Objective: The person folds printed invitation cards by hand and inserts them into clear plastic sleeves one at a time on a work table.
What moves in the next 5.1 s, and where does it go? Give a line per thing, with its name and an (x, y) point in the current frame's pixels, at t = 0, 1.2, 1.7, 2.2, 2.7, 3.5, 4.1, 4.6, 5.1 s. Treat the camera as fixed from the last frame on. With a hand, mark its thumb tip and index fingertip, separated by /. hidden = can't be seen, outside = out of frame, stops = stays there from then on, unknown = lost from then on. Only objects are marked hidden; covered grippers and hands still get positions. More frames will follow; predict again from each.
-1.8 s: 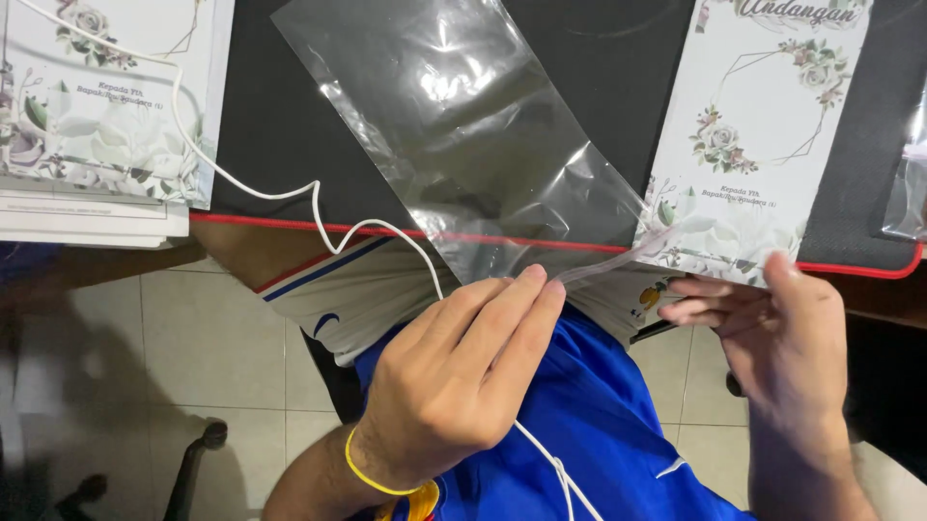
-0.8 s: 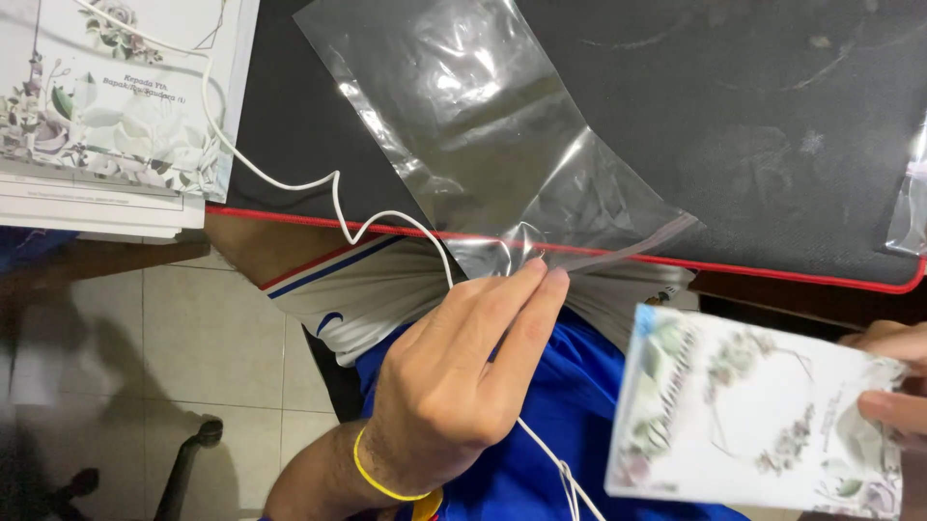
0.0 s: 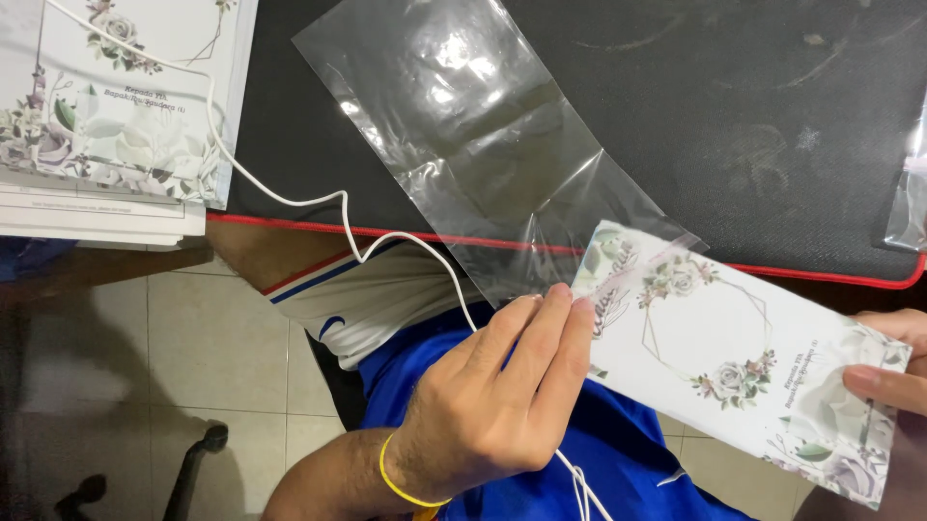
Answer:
folded floral invitation card: (736, 359) (685, 329) (675, 330) (671, 333) (694, 360) (724, 368) (751, 398) (741, 366) (731, 354)
clear plastic sleeve: (485, 145) (469, 142) (468, 142) (474, 138) (470, 142) (473, 120) (485, 136) (477, 140) (477, 144)
left hand: (574, 324)/(582, 308) (593, 341)/(606, 312) (588, 313)/(600, 302) (584, 323)/(597, 308) (568, 315)/(577, 297) (529, 259)/(545, 250) (573, 293)/(582, 282) (578, 305)/(578, 279) (569, 295)/(581, 282)
right hand: (838, 373)/(814, 371) (794, 376)/(760, 322) (762, 374)/(726, 318) (755, 392)/(682, 293) (747, 383)/(699, 315) (777, 387)/(710, 320) (778, 381)/(699, 349) (785, 354)/(709, 324) (768, 346)/(691, 278)

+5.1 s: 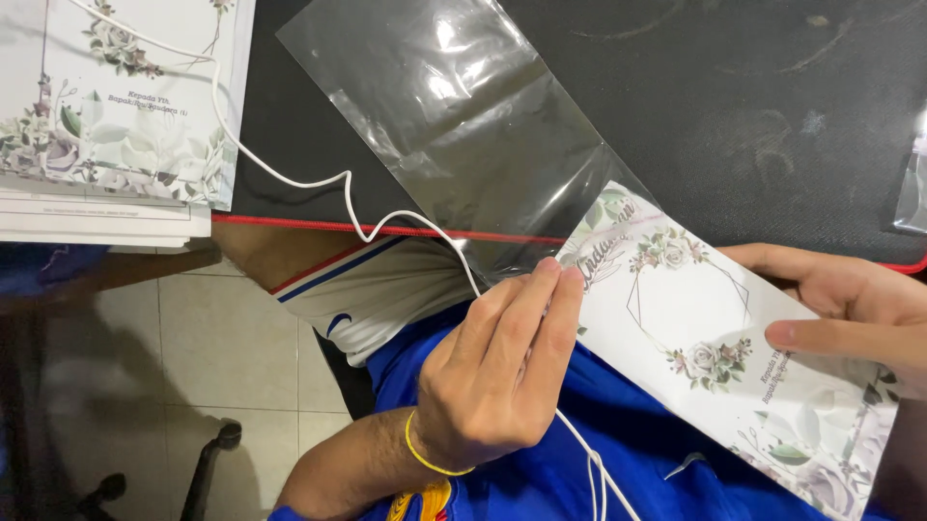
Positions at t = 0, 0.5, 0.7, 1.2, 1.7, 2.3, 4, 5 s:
folded floral invitation card: (717, 340) (684, 324) (646, 291) (637, 270) (550, 184) (484, 132) stops
clear plastic sleeve: (463, 137) (472, 141) (482, 148) (478, 149) (487, 152) (483, 155) (530, 175) (530, 175)
floral invitation in plastic sleeve: (914, 177) (914, 177) (914, 177) (914, 177) (914, 177) (914, 177) (914, 177) outside
left hand: (559, 286)/(571, 273) (585, 312)/(597, 298) (599, 320)/(605, 307) (577, 324)/(593, 307) (604, 347)/(616, 317) (621, 366)/(625, 329) (675, 172)/(724, 138) outside
right hand: (766, 332)/(688, 266) (743, 334)/(687, 257) (745, 333)/(701, 198) (745, 427)/(721, 268) (642, 314)/(695, 227) (586, 242)/(670, 171) (854, 289)/outside outside

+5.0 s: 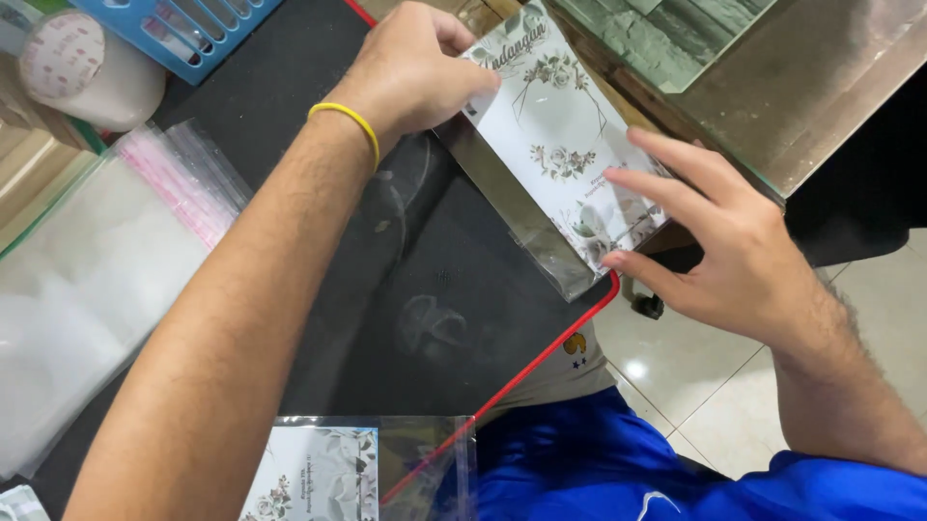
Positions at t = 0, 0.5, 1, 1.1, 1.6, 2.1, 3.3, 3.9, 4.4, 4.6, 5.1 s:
folded floral invitation card: (275, 485) (275, 485) (275, 485) (275, 485) (275, 485) (272, 486) (351, 252) (481, 45) (444, 69) (449, 68) (457, 65)
clear plastic sleeve: (319, 478) (319, 478) (319, 478) (319, 478) (319, 478) (312, 482) (396, 276) (525, 92) (457, 116) (465, 114) (488, 103)
floral invitation in plastic sleeve: (558, 152) (577, 73) (476, 96) (479, 103) (501, 99) (524, 91) stops
right hand: (607, 256)/(619, 170) (680, 135)/(654, 83) (582, 147)/(562, 91) (594, 143)/(567, 102) (644, 118)/(598, 95) (644, 130)/(623, 68) (494, 265)/(504, 271) (554, 71)/(559, 19) (551, 86)/(541, 26) (561, 79)/(551, 24) (587, 78)/(567, 30)

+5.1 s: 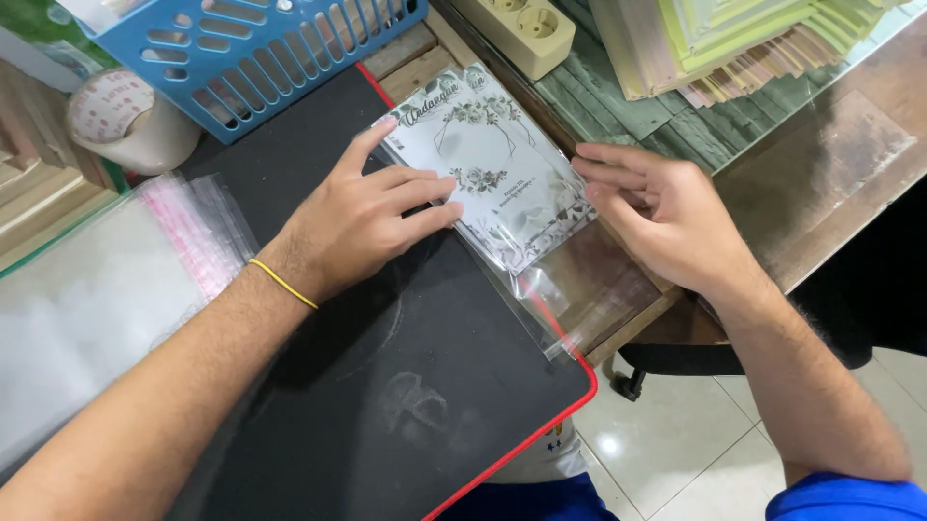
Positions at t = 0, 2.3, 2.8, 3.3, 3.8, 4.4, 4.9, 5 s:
floral invitation card: outside outside outside outside outside outside (119, 478) (196, 373)
left hand: (438, 204)/(448, 214) outside outside outside outside outside outside outside
right hand: (591, 196)/(576, 149) (418, 401)/(375, 375) outside outside outside outside outside outside

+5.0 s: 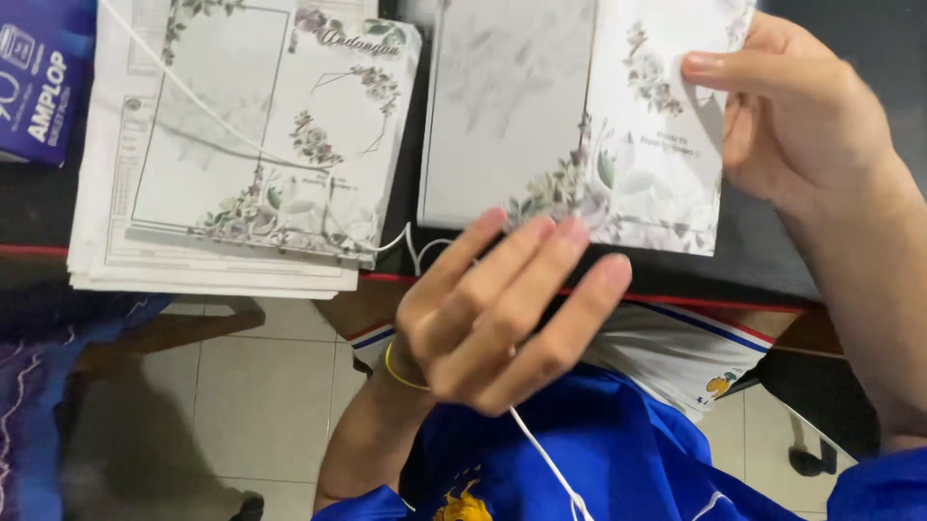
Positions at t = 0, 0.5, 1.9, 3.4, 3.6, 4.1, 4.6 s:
floral invitation card: (582, 101) (658, 163) (769, 222) (701, 170) (698, 176) (755, 194) (812, 186)
left hand: (593, 248)/(601, 260) (576, 261)/(619, 247) (707, 227)/(674, 160) (687, 233)/(664, 107) (685, 219)/(662, 112) (736, 176)/(777, 116) (860, 152)/outside
right hand: (682, 76)/(644, 56) (745, 158)/(818, 49) (853, 258)/(797, 261) (820, 151)/(892, 65) (822, 155)/(886, 69) (874, 136)/(878, 113) outside

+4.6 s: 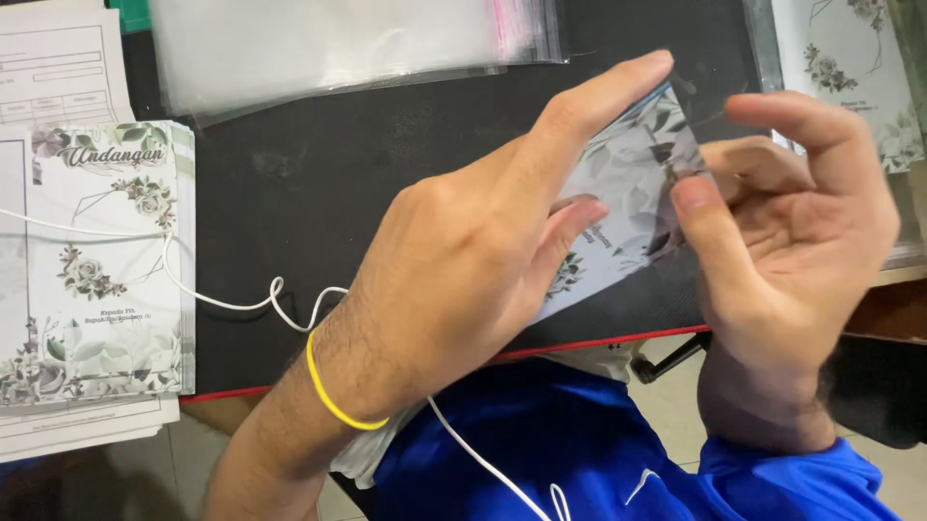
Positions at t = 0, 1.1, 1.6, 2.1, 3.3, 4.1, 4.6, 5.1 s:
floral invitation card: (608, 217) (590, 310) (594, 305) (586, 228) (542, 276) (535, 284) (535, 303) (589, 215)
left hand: (585, 215)/(637, 83) (558, 259)/(532, 185) (567, 262)/(568, 202) (482, 251)/(469, 283) (442, 284)/(397, 233) (442, 293)/(416, 271) (435, 272)/(419, 268) (504, 313)/(493, 297)
right hand: (687, 173)/(743, 112) (629, 195)/(644, 171) (611, 221)/(617, 194) (776, 316)/(752, 256) (490, 347)/(607, 218) (493, 378)/(625, 199) (568, 217)/(592, 253) (669, 146)/(674, 202)

